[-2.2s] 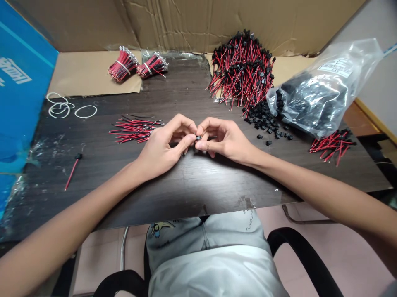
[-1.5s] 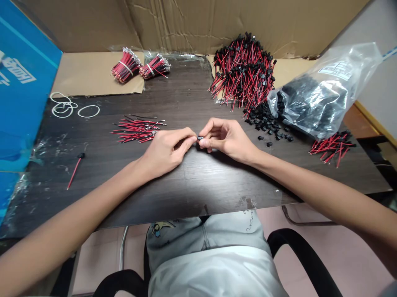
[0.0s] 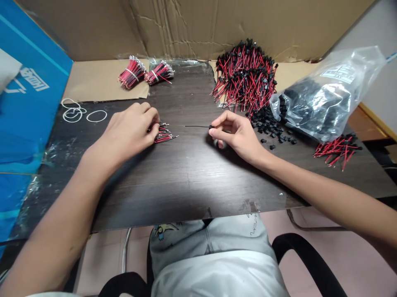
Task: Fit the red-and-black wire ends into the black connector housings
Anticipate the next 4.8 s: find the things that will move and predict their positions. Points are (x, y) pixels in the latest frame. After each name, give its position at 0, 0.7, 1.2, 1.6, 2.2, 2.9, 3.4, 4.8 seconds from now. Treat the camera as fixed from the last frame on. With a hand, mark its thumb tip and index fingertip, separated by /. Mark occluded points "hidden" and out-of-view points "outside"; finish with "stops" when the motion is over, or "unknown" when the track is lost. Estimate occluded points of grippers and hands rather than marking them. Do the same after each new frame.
black connector housing: (210, 127) (209, 128) (203, 137) (204, 136) (204, 137) hidden hidden (289, 58)
black wire: (197, 126) (196, 127) (199, 136) (199, 136) hidden hidden hidden hidden
red wire: hidden (170, 134) (184, 135) (196, 136) hidden hidden hidden (278, 70)
left hand: (165, 126)/(157, 127) (174, 127)/(174, 129) (195, 137)/(196, 136) (194, 137)/(196, 137) (194, 141)/(199, 139) (195, 144)/(205, 140) (194, 144)/(209, 142) (179, 133)/(190, 130)
right hand: (205, 134)/(216, 129) (204, 136)/(214, 130) (201, 146)/(206, 138) (202, 146)/(207, 137) (204, 147)/(208, 137) (203, 145)/(206, 139) (202, 147)/(206, 143) (282, 70)/(286, 64)

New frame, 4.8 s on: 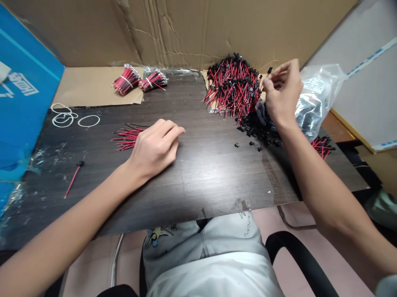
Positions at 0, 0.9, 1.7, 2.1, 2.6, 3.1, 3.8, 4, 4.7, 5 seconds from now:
red-and-black wire pair: hidden hidden hidden hidden hidden hidden (174, 137) (179, 142) stops
left hand: (174, 137)/(184, 135) (154, 128)/(160, 127) (154, 129)/(160, 127) (154, 135)/(163, 129) (158, 142)/(164, 140) (160, 145)/(168, 141) (185, 142)/(183, 129) (193, 146)/(189, 134) stops
right hand: (265, 81)/(268, 76) (246, 126)/(242, 129) (232, 135)/(229, 134) (227, 137)/(224, 135) (226, 137)/(223, 135) (225, 138)/(222, 136) (199, 148)/(196, 145) (196, 149)/(194, 143) (198, 148)/(198, 140) (198, 150)/(197, 139)

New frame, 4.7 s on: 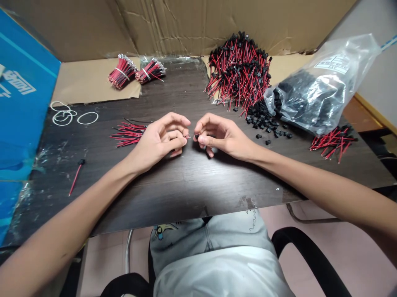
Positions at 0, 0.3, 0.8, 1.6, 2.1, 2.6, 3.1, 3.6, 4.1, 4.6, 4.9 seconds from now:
left hand: (192, 143)/(188, 127) (195, 143)/(188, 126) (196, 145)/(188, 127) (199, 147)/(188, 128) (199, 146)/(189, 128) (199, 144)/(187, 127) (199, 144)/(186, 127) (200, 148)/(187, 129) (201, 148)/(188, 131) (199, 149)/(188, 132) (198, 150)/(186, 134)
right hand: (197, 145)/(198, 135) (198, 146)/(197, 134) (197, 145)/(198, 135) (196, 149)/(201, 137) (196, 150)/(200, 138) (194, 149)/(199, 139) (195, 142)/(200, 135) (193, 146)/(197, 141) stops

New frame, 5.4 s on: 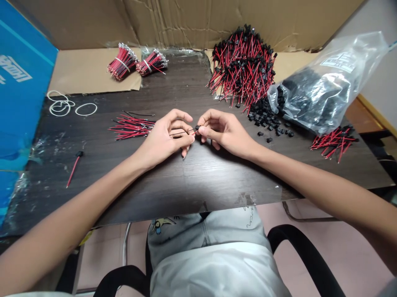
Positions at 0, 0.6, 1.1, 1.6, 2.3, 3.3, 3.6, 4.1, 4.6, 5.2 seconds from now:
black connector housing: (197, 128) (198, 128) (196, 129) (195, 130) (196, 129) (195, 132) (195, 134) (195, 135) (196, 115) hidden
red-and-black wire pair: (182, 133) (181, 131) (180, 131) (180, 132) (179, 131) (177, 133) (178, 135) (179, 136) (180, 121) hidden
left hand: (199, 141)/(190, 123) (196, 138)/(184, 120) (193, 137)/(184, 120) (190, 137)/(187, 124) (197, 136)/(181, 122) (200, 139)/(185, 123) (196, 137)/(184, 121) (197, 138)/(182, 122) (191, 125)/(183, 123) (184, 126)/(188, 124)
right hand: (193, 134)/(199, 130) (195, 131)/(201, 128) (195, 134)/(199, 132) (197, 134)/(200, 133) (196, 133)/(200, 132) (196, 135)/(199, 134) (196, 137)/(199, 136) (197, 136)/(197, 137) (201, 125)/(197, 120) (229, 90)/(217, 84)

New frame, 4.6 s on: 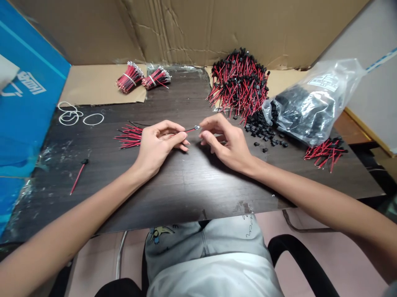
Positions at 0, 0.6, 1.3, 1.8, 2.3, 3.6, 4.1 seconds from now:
black wire: hidden hidden hidden hidden hidden (151, 120) (178, 139)
left hand: (193, 136)/(185, 134) (186, 137)/(190, 134) (160, 129)/(163, 131) (160, 126)/(163, 127) (170, 126)/(169, 125) (161, 123)/(162, 120) (191, 146)/(187, 144)
right hand: (202, 136)/(198, 131) (227, 106)/(217, 100) (247, 99)/(248, 101) (228, 123)/(230, 124) (208, 142)/(205, 140) (208, 142)/(205, 138) (200, 142)/(199, 139)

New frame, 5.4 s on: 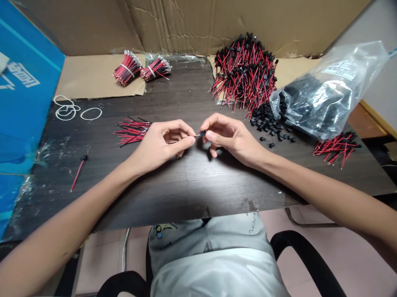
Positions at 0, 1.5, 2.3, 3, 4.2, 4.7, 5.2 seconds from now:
black connector housing: (203, 134) (201, 133) (200, 136) (214, 115) (209, 121) (203, 129) (199, 132)
black wire: (188, 138) (188, 139) (185, 141) (199, 118) (195, 124) (192, 132) (187, 135)
left hand: (201, 142)/(194, 141) (205, 139)/(196, 142) (210, 142)/(199, 151) (151, 114)/(147, 124) (148, 122)/(146, 123) (188, 132)/(189, 135) (192, 135)/(192, 136)
right hand: (204, 137)/(204, 132) (200, 136)/(200, 135) (202, 137)/(200, 137) (212, 115)/(215, 115) (210, 123)/(211, 122) (204, 131)/(204, 130) (198, 135)/(201, 133)

